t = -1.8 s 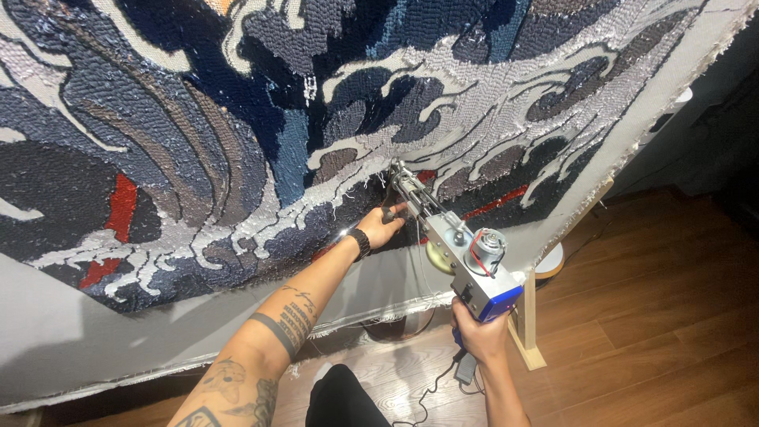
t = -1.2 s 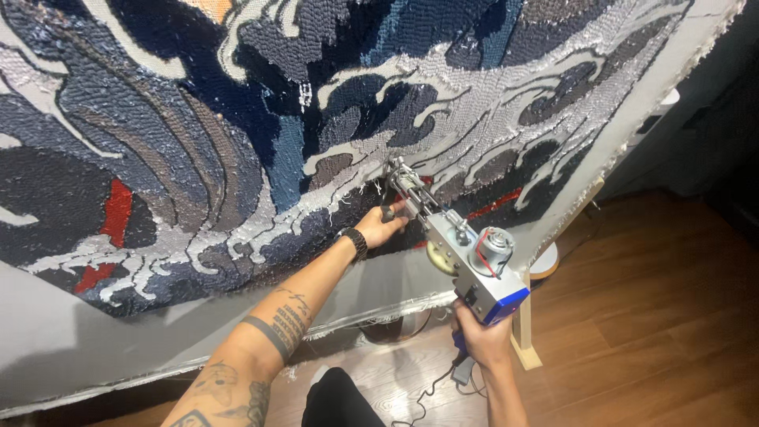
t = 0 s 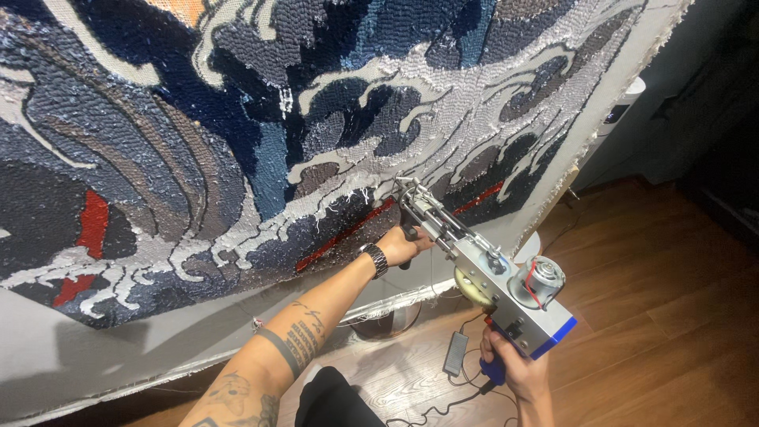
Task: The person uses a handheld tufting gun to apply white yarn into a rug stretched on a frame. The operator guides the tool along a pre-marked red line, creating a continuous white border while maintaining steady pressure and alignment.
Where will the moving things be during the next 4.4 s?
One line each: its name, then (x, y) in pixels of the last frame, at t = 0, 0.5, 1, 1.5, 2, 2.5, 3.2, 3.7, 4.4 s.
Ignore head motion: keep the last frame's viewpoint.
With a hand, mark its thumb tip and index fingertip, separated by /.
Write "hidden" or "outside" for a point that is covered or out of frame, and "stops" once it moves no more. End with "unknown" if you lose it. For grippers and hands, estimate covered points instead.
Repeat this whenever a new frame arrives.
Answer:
silver and blue tufting gun: (492, 276) (477, 274) (470, 263) (450, 248) (451, 246) (462, 247) (503, 279) (485, 276) (471, 256)
left hand: (430, 242)/(416, 242) (418, 241)/(413, 231) (413, 235)/(406, 223) (390, 220)/(395, 210) (389, 216)/(391, 206) (400, 218)/(405, 223) (438, 241)/(439, 247) (424, 251)/(421, 257) (412, 236)/(416, 234)
right hand: (492, 334)/(490, 324) (480, 328)/(479, 316) (473, 317)/(473, 312) (444, 297)/(446, 300) (445, 294)/(445, 290) (458, 298)/(460, 299) (500, 334)/(498, 326) (485, 332)/(484, 323) (474, 310)/(475, 309)

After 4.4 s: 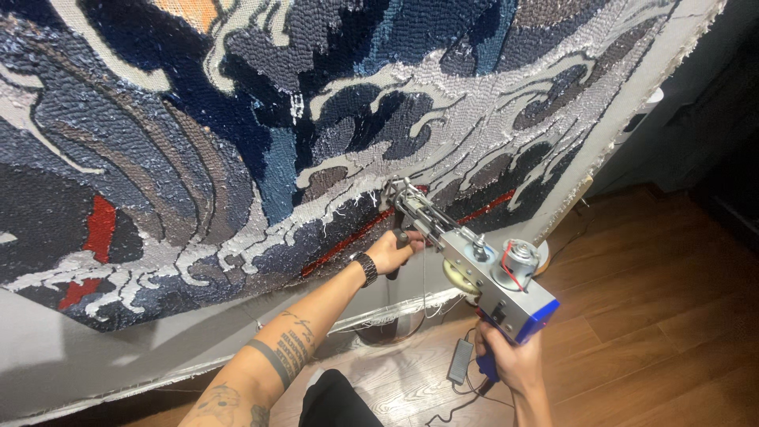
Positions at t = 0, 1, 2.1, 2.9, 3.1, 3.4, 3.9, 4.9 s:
silver and blue tufting gun: (479, 266) (466, 251) (503, 284) (491, 277) (489, 276) (485, 273) (477, 262) (470, 245)
left hand: (419, 243)/(424, 241) (403, 220)/(411, 210) (433, 245)/(430, 241) (420, 245)/(428, 246) (421, 245)/(426, 245) (418, 244)/(421, 242) (421, 231)/(418, 235) (415, 207)/(416, 208)
right hand: (482, 322)/(484, 320) (458, 299)/(463, 295) (499, 339)/(500, 333) (492, 333)/(494, 328) (490, 331)/(492, 325) (486, 327)/(487, 318) (478, 313)/(482, 308) (463, 292)/(463, 290)

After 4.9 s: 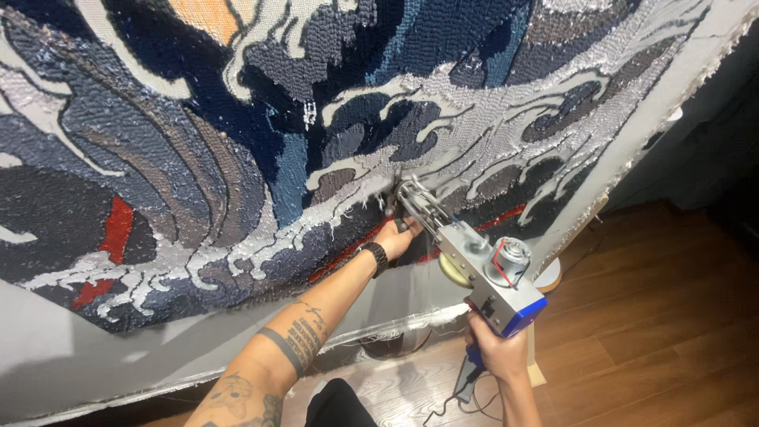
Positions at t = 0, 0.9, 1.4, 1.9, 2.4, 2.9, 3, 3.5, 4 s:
silver and blue tufting gun: (478, 263) (507, 290) (520, 299) (518, 301) (510, 299) (503, 296) (502, 295) (497, 288) (478, 268)
left hand: (423, 223)/(424, 224) (438, 254)/(437, 247) (454, 257)/(450, 258) (436, 255)/(436, 245) (450, 266)/(451, 265) (442, 264)/(435, 258) (441, 263)/(434, 257) (438, 259)/(432, 254) (424, 236)/(420, 230)
right hand: (470, 312)/(470, 310) (506, 348)/(506, 342) (517, 360)/(514, 352) (516, 362)/(513, 354) (512, 360)/(511, 353) (504, 355)/(500, 346) (503, 355)/(499, 343) (498, 347)/(499, 345) (473, 318)/(475, 317)

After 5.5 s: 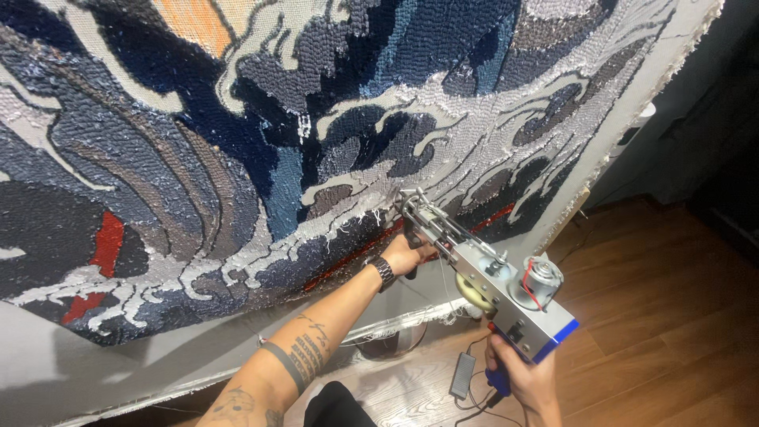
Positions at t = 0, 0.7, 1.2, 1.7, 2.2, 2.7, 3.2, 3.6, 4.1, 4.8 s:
silver and blue tufting gun: (496, 280) (509, 294) (498, 289) (494, 284) (474, 263) (468, 259) (473, 259) (489, 272) (510, 283) (528, 299)
left hand: (438, 247)/(438, 250) (446, 259)/(440, 258) (439, 259)/(437, 257) (437, 256)/(436, 253) (422, 234)/(419, 233) (417, 226)/(421, 220) (418, 225)/(417, 225) (425, 246)/(425, 247) (444, 251)/(442, 254) (461, 259)/(457, 272)
right hand: (493, 336)/(495, 328) (508, 355)/(508, 349) (499, 346)/(500, 346) (494, 340)/(496, 338) (471, 314)/(473, 311) (461, 305)/(463, 306) (467, 308)/(469, 305) (489, 325)/(496, 327) (509, 340)/(513, 340) (526, 359)/(525, 353)

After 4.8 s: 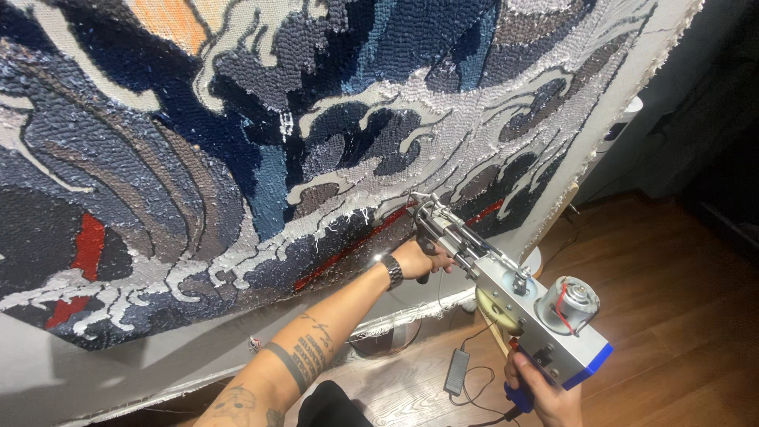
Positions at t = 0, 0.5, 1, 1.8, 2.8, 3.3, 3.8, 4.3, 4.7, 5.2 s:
silver and blue tufting gun: (518, 298) (510, 293) (502, 288) (491, 281) (464, 253) (464, 248) (476, 249) (505, 286) (512, 288) (505, 289)
left hand: (452, 258)/(448, 271) (435, 263)/(436, 268) (438, 265)/(440, 262) (422, 265)/(432, 265) (411, 230)/(409, 227) (416, 218)/(401, 232) (423, 229)/(415, 233) (424, 250)/(439, 244) (441, 264)/(439, 259) (427, 264)/(435, 250)
right hand: (517, 357)/(516, 351) (510, 350)/(509, 345) (501, 345)/(506, 346) (491, 335)/(493, 332) (459, 300)/(462, 298) (459, 298)/(461, 296) (470, 302)/(477, 298) (501, 343)/(503, 338) (508, 345)/(507, 339) (502, 346)/(508, 345)

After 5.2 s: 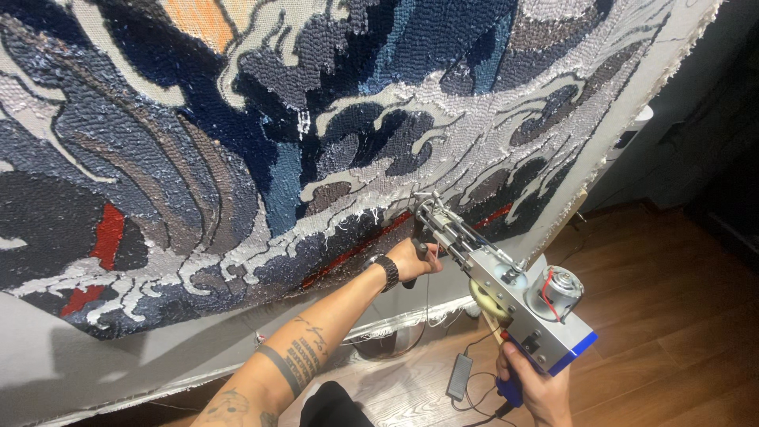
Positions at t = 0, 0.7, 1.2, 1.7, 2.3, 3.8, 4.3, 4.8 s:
silver and blue tufting gun: (510, 289) (499, 286) (485, 268) (465, 253) (471, 252) (530, 299) (509, 292) (503, 284)
left hand: (432, 264)/(440, 250) (440, 269)/(431, 253) (434, 251)/(423, 242) (412, 227)/(410, 220) (405, 227)/(415, 211) (449, 255)/(459, 265) (449, 262)/(445, 260) (445, 258)/(439, 255)
right hand: (506, 345)/(512, 345) (497, 340)/(500, 337) (482, 319)/(482, 315) (459, 295)/(466, 297) (462, 298)/(464, 296) (525, 352)/(526, 355) (510, 349)/(514, 345) (503, 339)/(506, 335)

